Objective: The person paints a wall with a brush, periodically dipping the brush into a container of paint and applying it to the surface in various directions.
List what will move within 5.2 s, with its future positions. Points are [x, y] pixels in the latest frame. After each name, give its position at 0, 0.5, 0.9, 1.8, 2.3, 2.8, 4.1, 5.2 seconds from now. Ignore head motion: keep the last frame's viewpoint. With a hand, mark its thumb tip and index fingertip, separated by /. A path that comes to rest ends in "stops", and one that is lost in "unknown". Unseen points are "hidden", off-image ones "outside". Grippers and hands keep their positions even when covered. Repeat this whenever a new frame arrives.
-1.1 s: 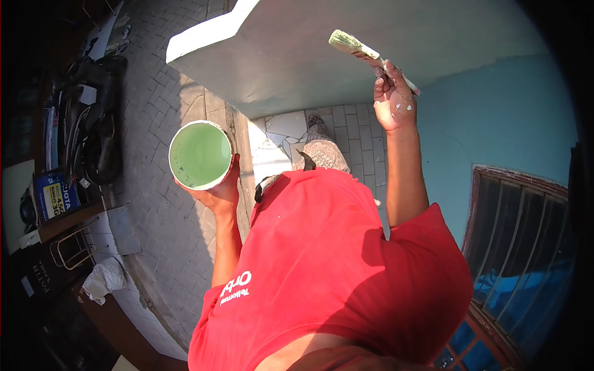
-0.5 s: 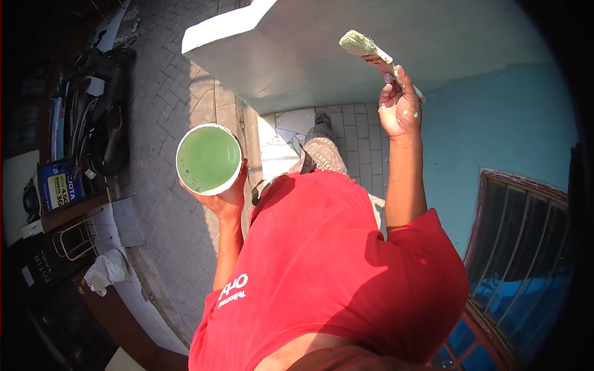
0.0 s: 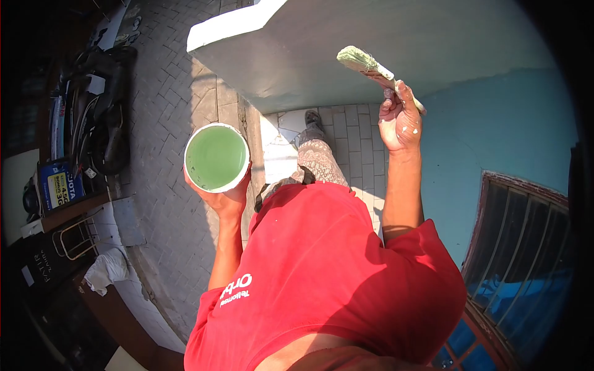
white and blue paint container: [216, 158] [211, 161] [207, 162] [187, 112] [187, 117] [203, 109] [295, 98] [339, 99]
paintbrush: [379, 75] [359, 76] [353, 73] [301, 47] [305, 59] [333, 84] [460, 64] [487, 130]
left hand: [249, 163]/[206, 144] [243, 166]/[206, 149] [239, 166]/[195, 152] [215, 119]/[172, 100] [215, 128]/[173, 106] [229, 125]/[183, 97] [311, 116]/[272, 72] [350, 121]/[322, 70]
right hand: [398, 81]/[399, 85] [380, 79]/[382, 82] [376, 78]/[377, 79] [331, 45]/[338, 40] [331, 56]/[338, 57] [356, 90]/[362, 92] [478, 81]/[473, 82] [500, 151]/[496, 142]

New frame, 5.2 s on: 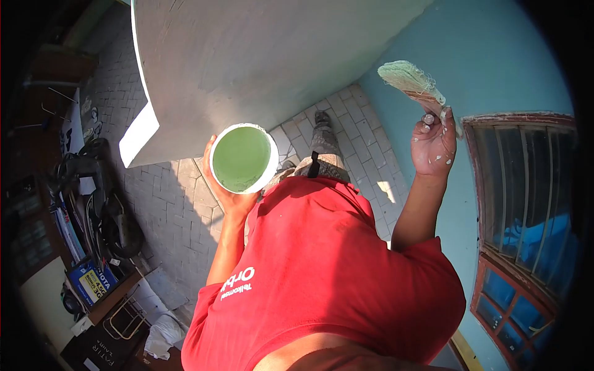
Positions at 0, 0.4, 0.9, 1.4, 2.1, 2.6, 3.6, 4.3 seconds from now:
white and blue paint container: [243, 159] [281, 153] [248, 151] [266, 140] [381, 99] [443, 101] [427, 50] [426, 35]
paintbrush: [424, 96] [356, 94] [302, 85] [337, 120] [437, 131] [472, 125] [463, 62] [461, 44]
left hand: [267, 169]/[213, 146] [291, 173]/[253, 134] [269, 169]/[224, 142] [285, 163]/[245, 127] [385, 124]/[353, 68] [433, 114]/[442, 75] [422, 71]/[416, 18] [425, 59]/[413, 8]
right hand: [451, 112]/[442, 103] [405, 103]/[384, 102] [344, 101]/[342, 88] [393, 108]/[372, 116] [445, 155]/[460, 145] [471, 134]/[482, 125] [481, 72]/[482, 77] [481, 57]/[479, 60]

